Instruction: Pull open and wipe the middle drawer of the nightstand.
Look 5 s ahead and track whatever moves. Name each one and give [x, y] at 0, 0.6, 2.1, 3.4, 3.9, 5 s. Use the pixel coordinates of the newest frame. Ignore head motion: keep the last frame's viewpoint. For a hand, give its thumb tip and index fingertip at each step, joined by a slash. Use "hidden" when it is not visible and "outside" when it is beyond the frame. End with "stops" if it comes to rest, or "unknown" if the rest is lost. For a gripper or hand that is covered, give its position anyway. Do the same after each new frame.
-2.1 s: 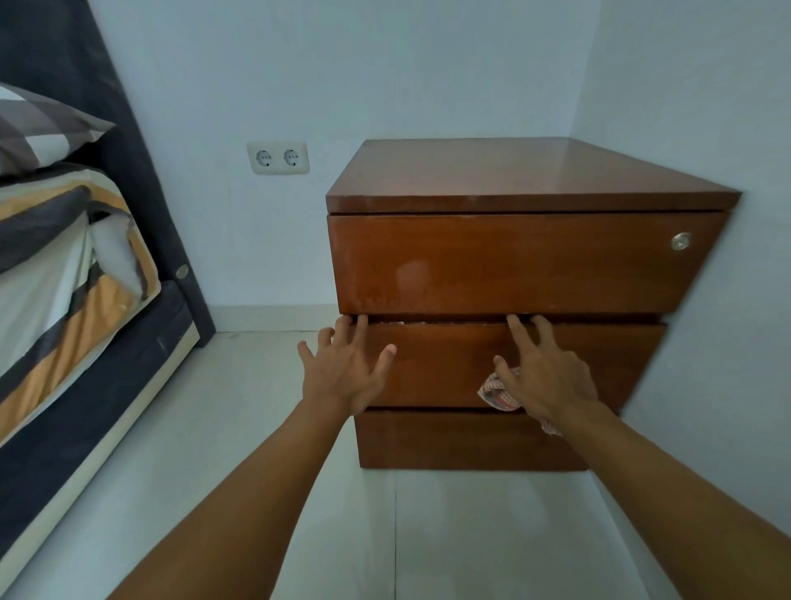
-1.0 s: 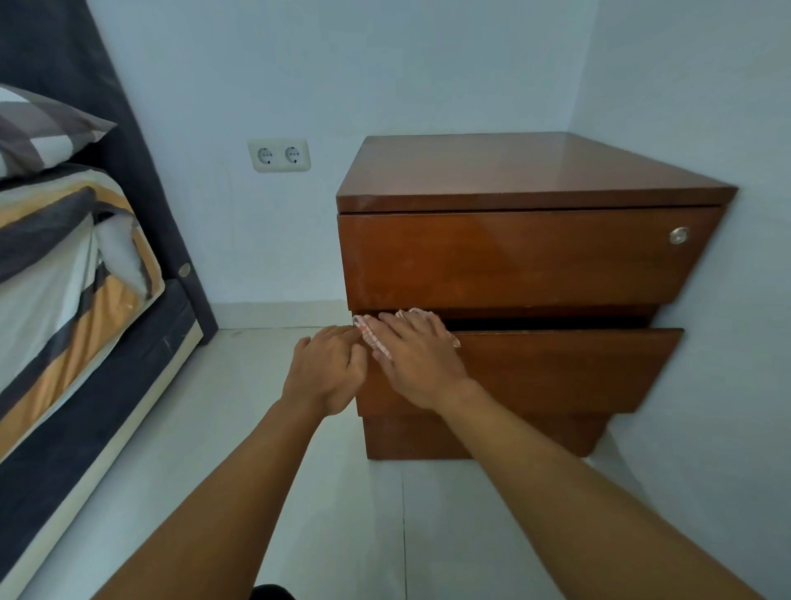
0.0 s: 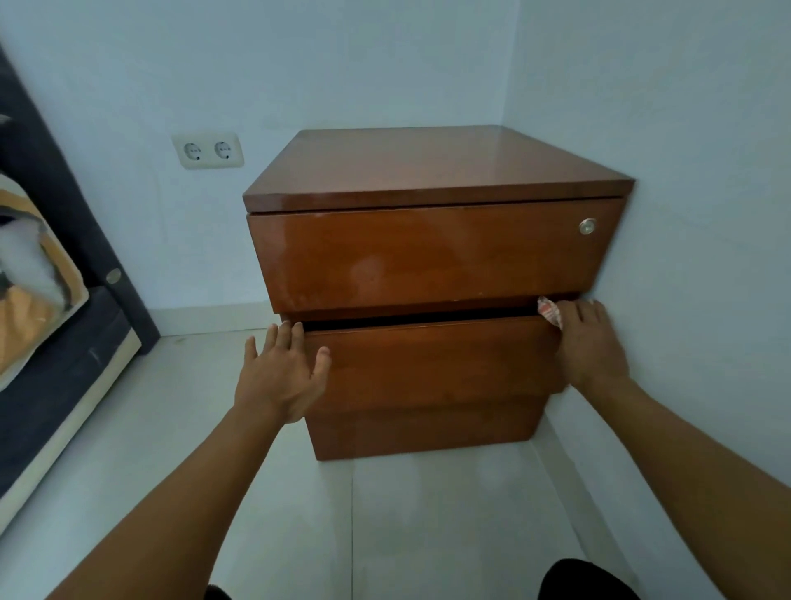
red and white checked cloth: [551, 313] [558, 312] [369, 378] [509, 375] [517, 387] [465, 467]
left hand: [327, 345]/[297, 320] [331, 351]/[300, 321] [336, 364]/[305, 326] [337, 360]/[304, 326] [341, 367]/[303, 327] [334, 431]/[315, 400]
right hand: [574, 337]/[567, 316] [581, 340]/[563, 309] [351, 401]/[336, 374] [499, 400]/[493, 363] [527, 383]/[510, 382] [431, 435]/[444, 398]

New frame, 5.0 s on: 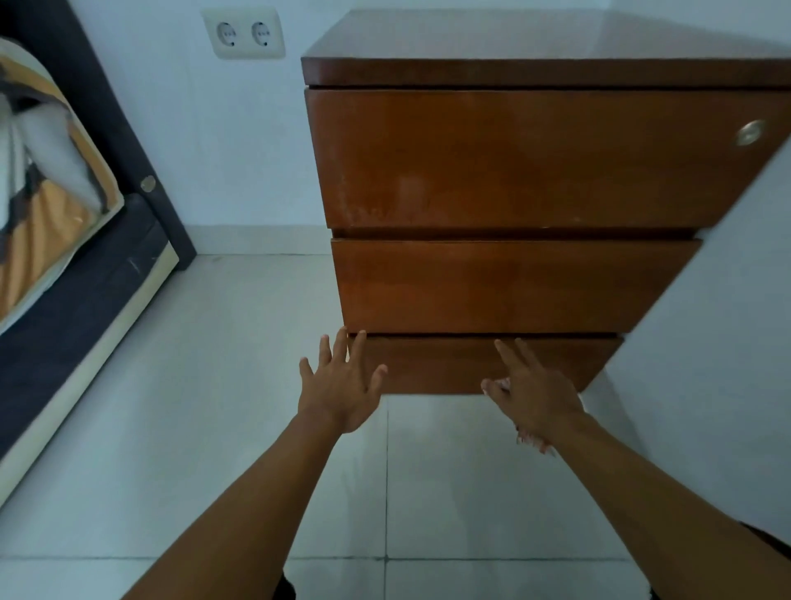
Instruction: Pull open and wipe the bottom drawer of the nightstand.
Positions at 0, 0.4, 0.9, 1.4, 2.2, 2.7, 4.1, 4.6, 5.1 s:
red and white checked cloth: [519, 414] [501, 403] [495, 382] [483, 361] [415, 352] [586, 352] [571, 338] [457, 352] [596, 351]
brown wooden drawer: [480, 365] [474, 363] [475, 373] [469, 375] [488, 373] [493, 374] [483, 375] [487, 389] [475, 390]
left hand: [382, 363]/[361, 329] [386, 358]/[360, 331] [394, 361]/[365, 339] [385, 362]/[364, 342] [378, 385]/[359, 338] [400, 369]/[373, 337] [402, 376]/[375, 337] [391, 357]/[376, 353] [398, 378]/[377, 341]
right hand: [485, 377]/[500, 340] [475, 368]/[491, 334] [483, 365]/[491, 333] [469, 348]/[470, 324] [423, 370]/[422, 351] [585, 355]/[593, 345] [580, 357]/[574, 331] [435, 372]/[442, 338] [592, 364]/[603, 341]

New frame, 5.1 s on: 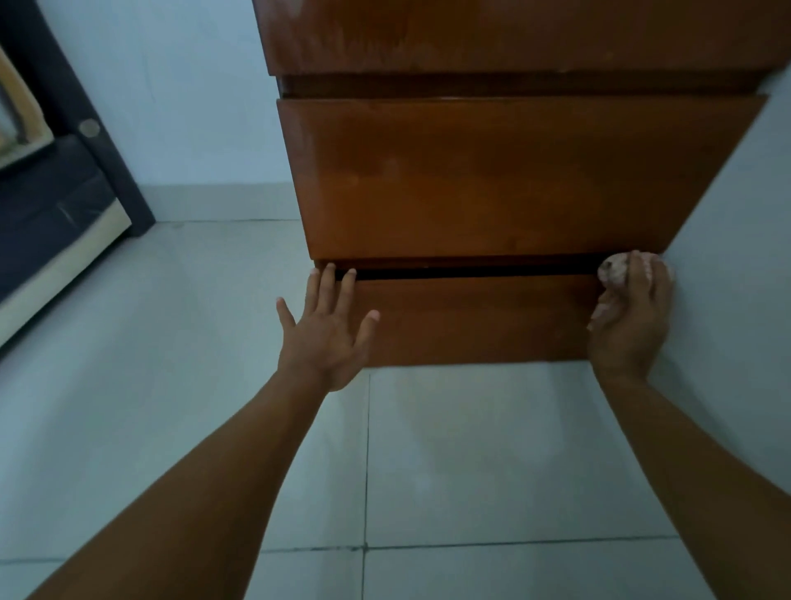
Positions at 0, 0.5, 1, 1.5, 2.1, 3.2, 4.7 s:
red and white checked cloth: [624, 272] [435, 293] [617, 303] [492, 331] [614, 322] [498, 357] hidden
left hand: [375, 308]/[349, 268] [376, 312]/[348, 274] [380, 310]/[348, 276] [378, 312]/[347, 275] [381, 311]/[348, 272] [396, 335]/[368, 294] unknown
right hand: [621, 288]/[633, 260] [407, 323]/[424, 281] [597, 334]/[626, 290] [479, 366]/[481, 320] [591, 350]/[636, 311] [495, 335]/[519, 291] unknown

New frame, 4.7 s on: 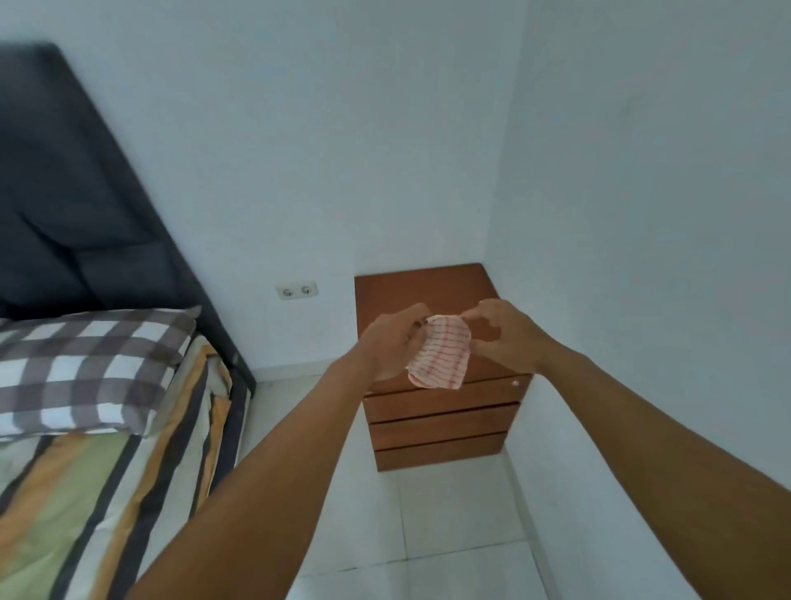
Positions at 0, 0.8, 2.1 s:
red and white checked cloth: [440, 351] [483, 351] [492, 335]
left hand: [427, 326]/[430, 330] [463, 334]/[460, 339] [438, 345]/[427, 340]
right hand: [464, 346]/[459, 321] [496, 339]/[496, 339] [490, 359]/[488, 350]

